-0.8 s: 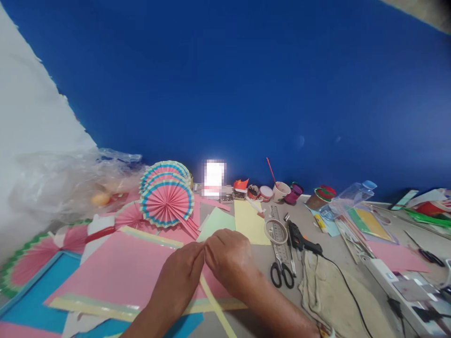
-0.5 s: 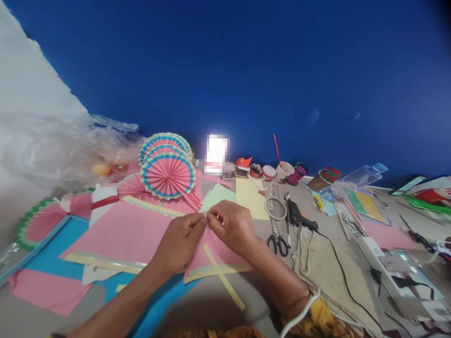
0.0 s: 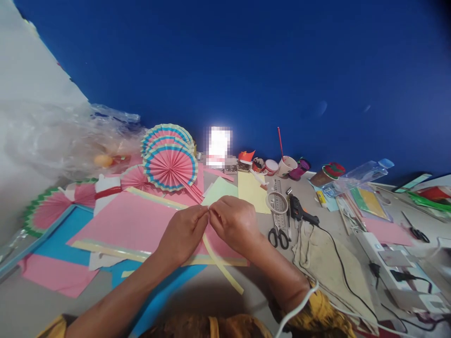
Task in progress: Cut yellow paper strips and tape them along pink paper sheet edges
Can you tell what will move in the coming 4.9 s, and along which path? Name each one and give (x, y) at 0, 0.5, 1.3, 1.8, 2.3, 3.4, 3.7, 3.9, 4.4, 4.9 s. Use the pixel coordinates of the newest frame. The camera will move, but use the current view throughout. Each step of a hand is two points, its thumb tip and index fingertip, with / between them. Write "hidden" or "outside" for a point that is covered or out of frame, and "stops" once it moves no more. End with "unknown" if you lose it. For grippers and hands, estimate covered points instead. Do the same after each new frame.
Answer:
small pink paper sheet with taped edges: (221, 247) (218, 247) (216, 241) (219, 235) (221, 231) (224, 234) (227, 235) (228, 236) (225, 239) (230, 247)
yellow paper strip: (221, 267) (221, 267) (221, 267) (221, 267) (221, 267) (221, 267) (221, 267) (221, 267) (268, 278) (266, 246)
left hand: (208, 213)/(210, 225) (210, 214)/(210, 229) (210, 207)/(208, 214) unknown

